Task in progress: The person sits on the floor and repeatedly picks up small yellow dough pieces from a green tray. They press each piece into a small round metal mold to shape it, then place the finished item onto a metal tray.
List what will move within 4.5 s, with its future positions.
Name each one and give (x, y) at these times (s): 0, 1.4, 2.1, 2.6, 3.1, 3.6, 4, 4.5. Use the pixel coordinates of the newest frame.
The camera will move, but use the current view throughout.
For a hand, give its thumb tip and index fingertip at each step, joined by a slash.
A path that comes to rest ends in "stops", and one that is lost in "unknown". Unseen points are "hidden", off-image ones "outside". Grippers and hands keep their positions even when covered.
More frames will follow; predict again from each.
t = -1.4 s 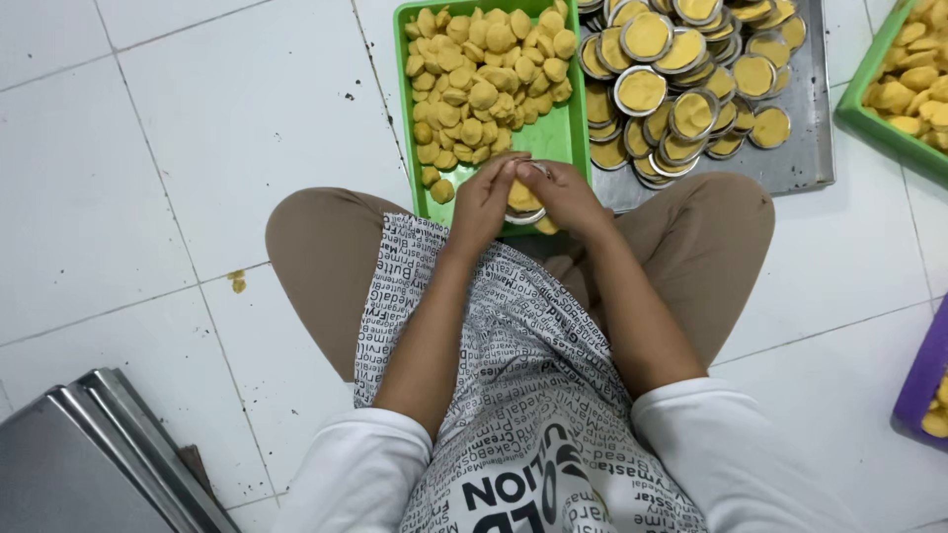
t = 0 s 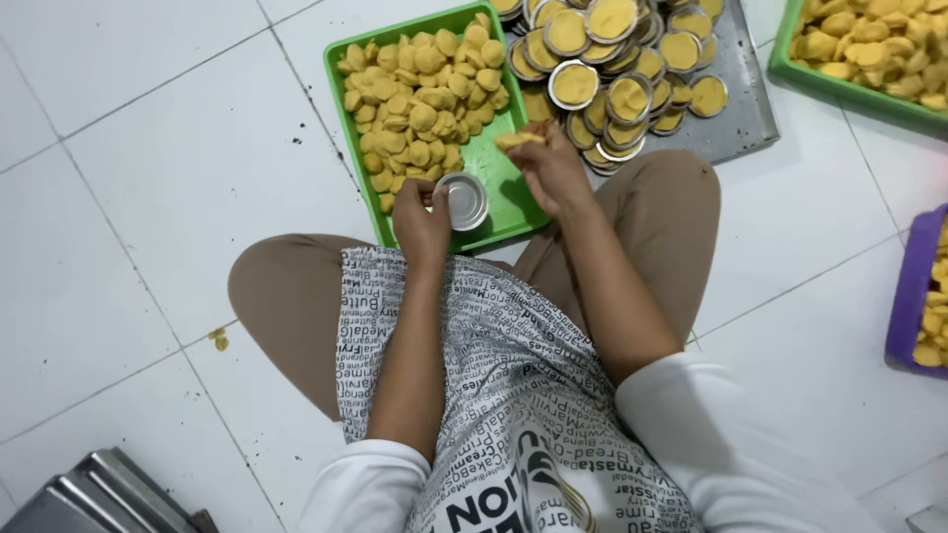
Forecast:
small round metal mold: (461, 198) (472, 192) (471, 191) (598, 17) stops
small round metal mold: hidden hidden hidden (460, 202) (455, 202) (458, 202) (455, 199) (449, 175)
yellow dough piece: (517, 141) (474, 197) (473, 194) (598, 17) stops
yellow dough piece: hidden hidden hidden (543, 109) (459, 199) (463, 193) (465, 192) (460, 172)
left hand: (443, 190)/(433, 190) (457, 179)/(463, 167) (460, 182)/(455, 161) (444, 188)/(443, 176) (442, 190)/(434, 189) (443, 188)/(434, 187) (440, 187)/(437, 185) (429, 176)/(424, 181)
right hand: (512, 150)/(528, 130) (461, 173)/(460, 177) (470, 174)/(470, 187) (548, 115)/(565, 96) (459, 197)/(463, 182) (467, 190)/(470, 180) (471, 182)/(474, 179) (469, 175)/(473, 155)

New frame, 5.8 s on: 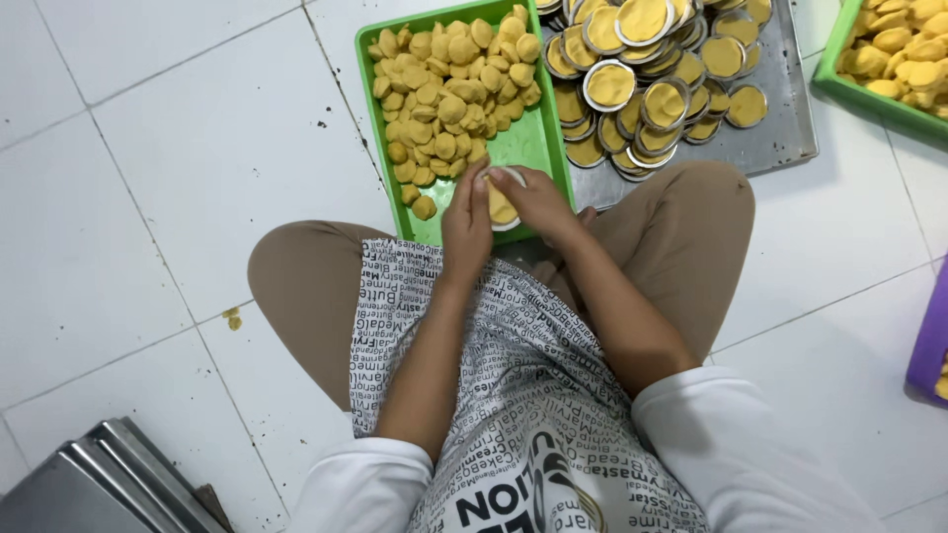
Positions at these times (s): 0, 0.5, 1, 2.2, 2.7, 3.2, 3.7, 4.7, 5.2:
small round metal mold: (502, 198) (502, 180) (500, 193) (656, 14) stops
small round metal mold: hidden hidden hidden (490, 196) (478, 190) (477, 182) (483, 182) (492, 191) (542, 138)
yellow dough piece: (502, 204) (498, 180) (502, 196) (656, 14) stops
yellow dough piece: hidden hidden hidden hidden (529, 126) (501, 179) (484, 181) (494, 190) (542, 138)
left hand: (484, 179)/(488, 155) (506, 181)/(485, 148) (486, 177)/(495, 167) (461, 174)/(460, 156) (464, 175)/(456, 179) (475, 171)/(472, 183) (482, 176)/(477, 169) (481, 174)/(486, 159) (487, 171)/(487, 155)
right hand: (488, 165)/(485, 176) (504, 155)/(492, 158) (499, 176)/(493, 177) (472, 142)/(465, 116) (538, 114)/(521, 106) (478, 188)/(490, 171) (499, 161)/(489, 177) (484, 152)/(480, 168) (558, 115)/(559, 127)

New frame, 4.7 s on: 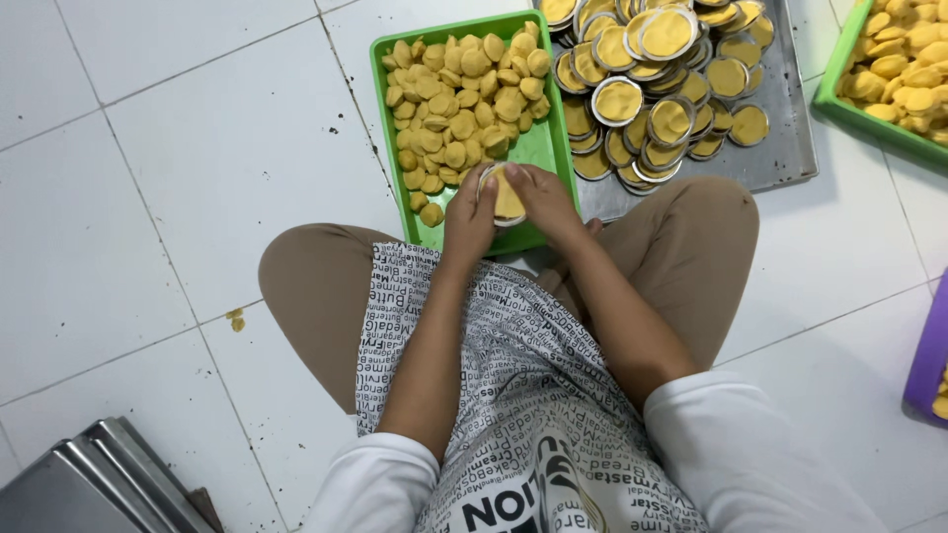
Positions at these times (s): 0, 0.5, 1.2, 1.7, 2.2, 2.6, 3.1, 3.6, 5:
small round metal mold: (505, 195) (553, 146) (637, 37) (637, 37) (637, 37) (637, 37) (637, 37) hidden hidden
small round metal mold: hidden (505, 207) (484, 181) (496, 189) (495, 176) (501, 189) (600, 90) hidden hidden
small round metal mold: hidden hidden (502, 207) (502, 207) (502, 207) (502, 207) (502, 207) (499, 204) (504, 165)
yellow dough piece: (507, 195) (553, 146) (637, 37) (637, 37) (637, 37) (637, 37) (637, 37) hidden hidden
yellow dough piece: hidden hidden (525, 156) (493, 189) (497, 174) (505, 189) (600, 90) hidden hidden
yellow dough piece: hidden hidden hidden hidden hidden hidden (617, 129) (555, 146) (501, 173)
left hand: (496, 178)/(501, 164) (500, 176)/(500, 161) (470, 177)/(464, 184) (474, 171)/(486, 184) (487, 172)/(474, 150) (494, 175)/(498, 172) (498, 174)/(497, 161) (484, 188)/(481, 184) (487, 176)/(484, 182)
right hand: (499, 158)/(493, 173) (570, 124)/(570, 136) (520, 164)/(531, 135) (486, 182)/(491, 179) (494, 179)/(494, 164) (504, 167)/(498, 177) (624, 75)/(607, 87) (544, 152)/(559, 134) (493, 184)/(507, 159)

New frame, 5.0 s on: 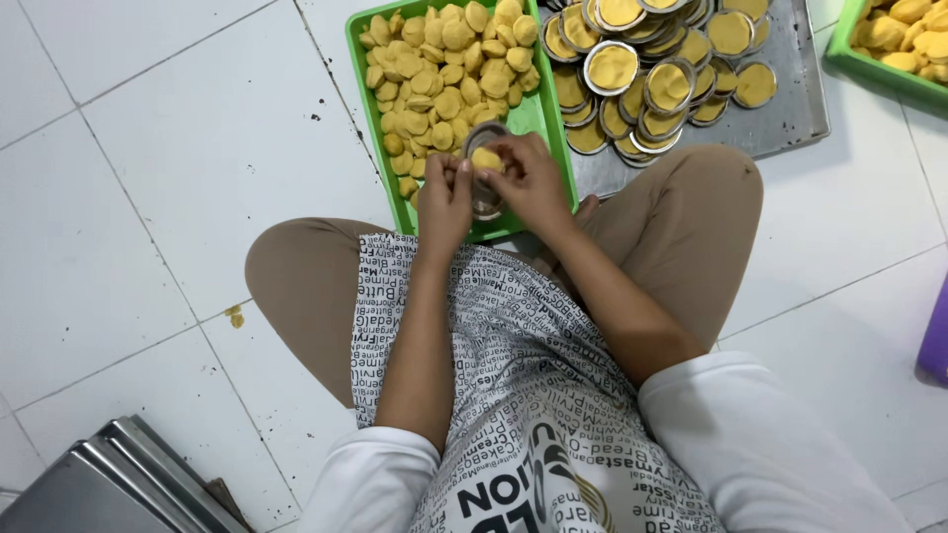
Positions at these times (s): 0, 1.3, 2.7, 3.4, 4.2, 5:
small round metal mold: (487, 152) (500, 175) hidden hidden hidden hidden
small round metal mold: (487, 200) (487, 200) (477, 140) (466, 160) (435, 153) (478, 173)
yellow dough piece: (486, 160) (497, 177) hidden hidden hidden hidden
left hand: (469, 165)/(467, 171) (495, 173)/(490, 184) (440, 146)/(444, 147) (436, 161)/(442, 157) (407, 159)/(421, 152) (472, 170)/(473, 164)
right hand: (478, 173)/(491, 145) (491, 157)/(492, 172) (615, 25)/outside (585, 98)/(577, 59) (487, 151)/(482, 125) (543, 139)/(544, 118)

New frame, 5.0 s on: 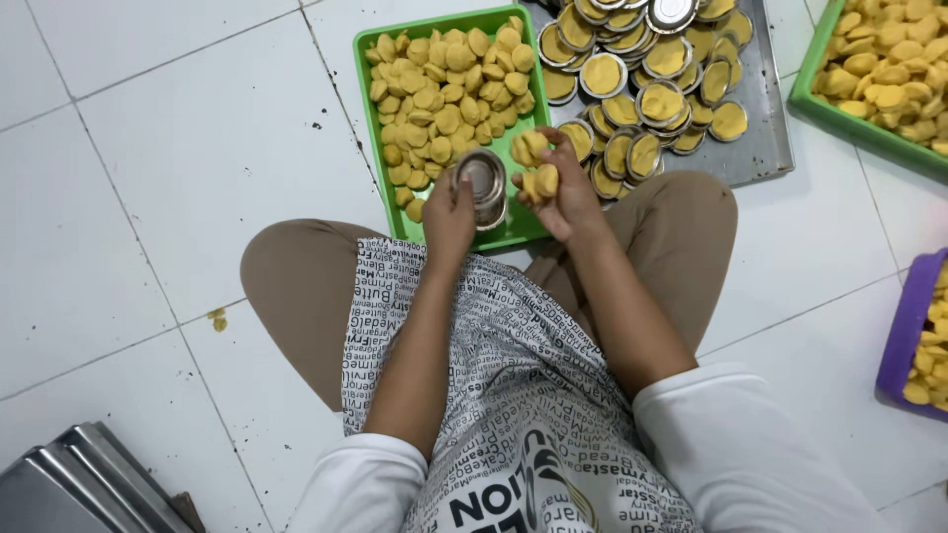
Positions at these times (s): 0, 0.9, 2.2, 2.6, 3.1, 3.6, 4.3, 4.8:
small round metal mold: (478, 178) (457, 168) (557, 112) (625, 49) stops
small round metal mold: (490, 213) (490, 213) (490, 213) (490, 213) (490, 213) (490, 213) (471, 204) (467, 210)
yellow dough piece: (530, 147) (459, 161) (557, 111) (625, 49) stops
yellow dough piece: hidden (511, 248) (511, 248) (511, 248) (511, 248) (505, 243) (497, 238) (530, 170)
clump of yellow dough pieces: (539, 182) hidden (518, 167) stops
left hand: (472, 176)/(472, 172) (438, 170)/(442, 161) (495, 177)/(484, 153) (491, 207)/(476, 166) (461, 183)/(469, 152) (458, 174)/(461, 142) (456, 192)/(461, 174) (458, 196)/(451, 194)
right hand: (539, 152)/(540, 133) (510, 184)/(510, 178) (579, 113)/(552, 116) (521, 261)/(512, 200) (523, 225)/(513, 184) (513, 239)/(509, 234) (485, 249)/(500, 234) (514, 178)/(530, 168)

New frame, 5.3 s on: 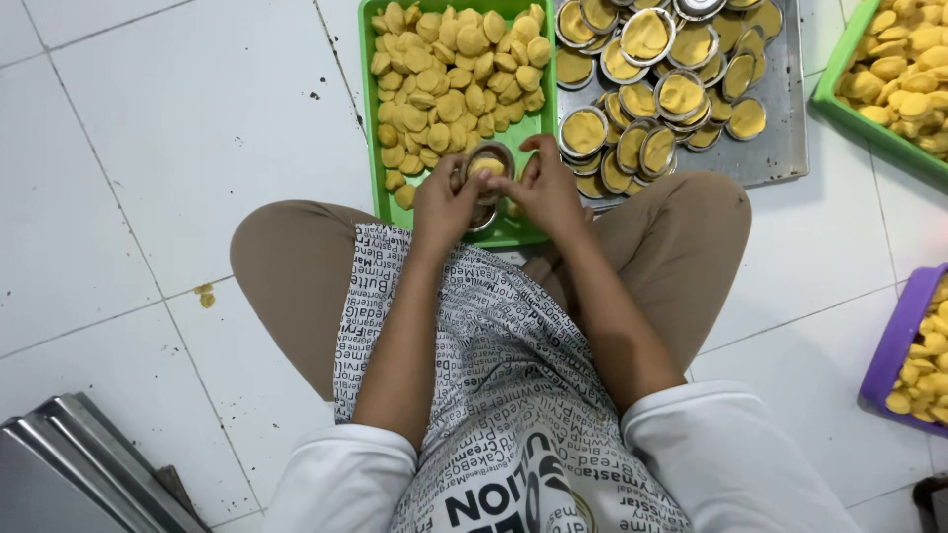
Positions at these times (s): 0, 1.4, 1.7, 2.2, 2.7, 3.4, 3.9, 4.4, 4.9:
small round metal mold: (487, 170) (515, 191) (516, 184) (506, 188) (512, 193) (518, 193) (679, 81) stops
small round metal mold: (478, 213) hidden hidden hidden hidden hidden (474, 210) (471, 206) (480, 172)
yellow dough piece: (486, 169) (513, 191) (513, 184) (506, 188) (512, 196) (517, 195) (679, 81) stops
clump of yellow dough pieces: (542, 185) (542, 185) (542, 185) (542, 185) (542, 185) (542, 185) (542, 185) (516, 199) (510, 209)
left hand: (493, 171)/(479, 167) (499, 177)/(508, 156) (510, 175)/(496, 151) (488, 168)/(500, 152) (497, 171)/(505, 153) (503, 168)/(512, 155) (467, 188)/(470, 174) (461, 189)/(452, 186) (486, 173)/(470, 164)
right hand: (492, 182)/(520, 149) (519, 162)/(504, 172) (517, 156)/(511, 179) (521, 157)/(498, 180) (502, 162)/(502, 173) (515, 155)/(516, 172) (531, 165)/(537, 157) (513, 171)/(517, 157) (488, 184)/(497, 160)

